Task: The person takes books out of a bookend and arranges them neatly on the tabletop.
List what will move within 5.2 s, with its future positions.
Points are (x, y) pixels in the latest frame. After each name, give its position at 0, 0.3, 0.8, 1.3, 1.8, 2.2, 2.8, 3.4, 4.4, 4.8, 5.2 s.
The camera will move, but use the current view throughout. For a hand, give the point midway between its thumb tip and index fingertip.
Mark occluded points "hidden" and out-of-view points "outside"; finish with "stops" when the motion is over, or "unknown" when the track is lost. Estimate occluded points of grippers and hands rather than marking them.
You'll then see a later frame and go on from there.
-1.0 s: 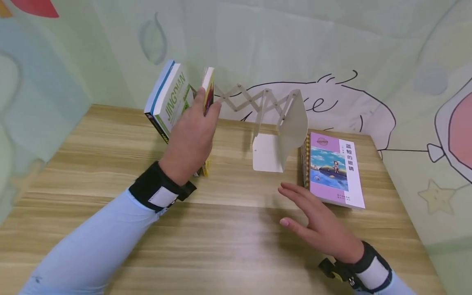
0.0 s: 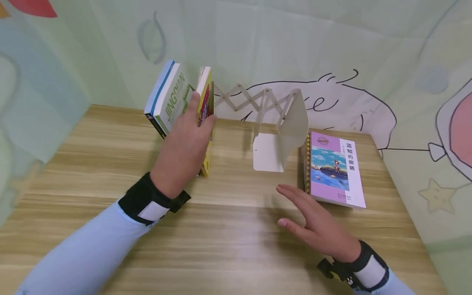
yellow English reading book: (206, 121) (204, 124) (201, 138) (234, 202) (244, 218) (246, 216) (251, 207) (246, 215) stops
left hand: (201, 122) (197, 129) (190, 147) (206, 190) (217, 198) (217, 179) (210, 172) (211, 175) (216, 179) (219, 181) (220, 182)
right hand: (268, 203) (267, 205) (269, 203) (271, 198) (271, 216) (275, 212) (271, 206) (264, 212) (272, 201) (270, 195) (266, 197)

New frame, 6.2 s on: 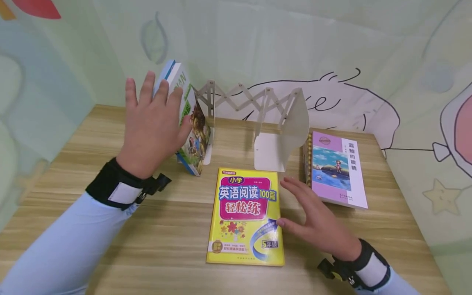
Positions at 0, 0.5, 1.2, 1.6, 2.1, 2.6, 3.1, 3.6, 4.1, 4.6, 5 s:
white and green JINGDIAN book: (190, 121) (190, 121) (203, 120) (203, 119) (202, 118) (203, 120) (198, 131) (195, 160) (225, 205) (238, 222) (239, 224)
left hand: (176, 105) (176, 108) (194, 114) (199, 118) (200, 118) (198, 125) (181, 128) (169, 166) (186, 205) (201, 210) (205, 186)
right hand: (269, 200) (268, 202) (267, 204) (266, 205) (263, 206) (265, 206) (264, 207) (264, 207) (264, 204) (265, 221) (270, 224)

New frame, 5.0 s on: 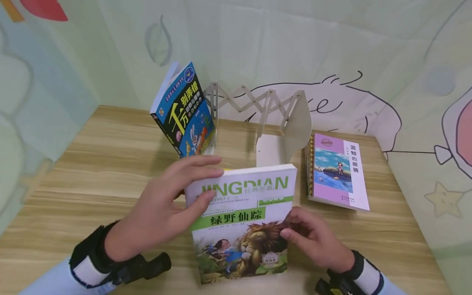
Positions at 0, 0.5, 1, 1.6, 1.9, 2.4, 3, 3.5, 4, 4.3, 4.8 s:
white and green JINGDIAN book: (242, 224) (255, 208) (253, 214) (249, 214) stops
left hand: (209, 186) (204, 173) stops
right hand: (272, 224) (280, 213) (273, 212) (269, 213) (274, 211) (275, 190) (272, 189) (265, 193) (262, 196) stops

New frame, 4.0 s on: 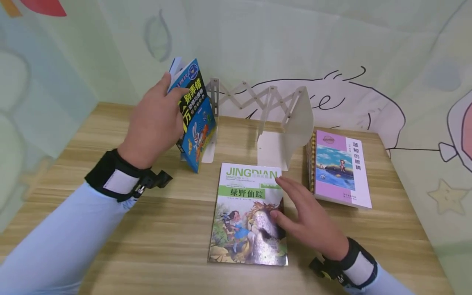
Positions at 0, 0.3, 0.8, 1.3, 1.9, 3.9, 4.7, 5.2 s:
blue book with cartoon rabbit: (192, 116) (189, 115) (188, 114) (190, 115) (190, 116) (240, 232) (253, 207) (248, 214)
left hand: (172, 98) (172, 104) (173, 106) (178, 112) (181, 134) (186, 251) (198, 174) (200, 173)
right hand: (263, 194) (263, 196) (262, 196) (262, 197) (261, 199) (263, 230) (274, 210) (269, 218)

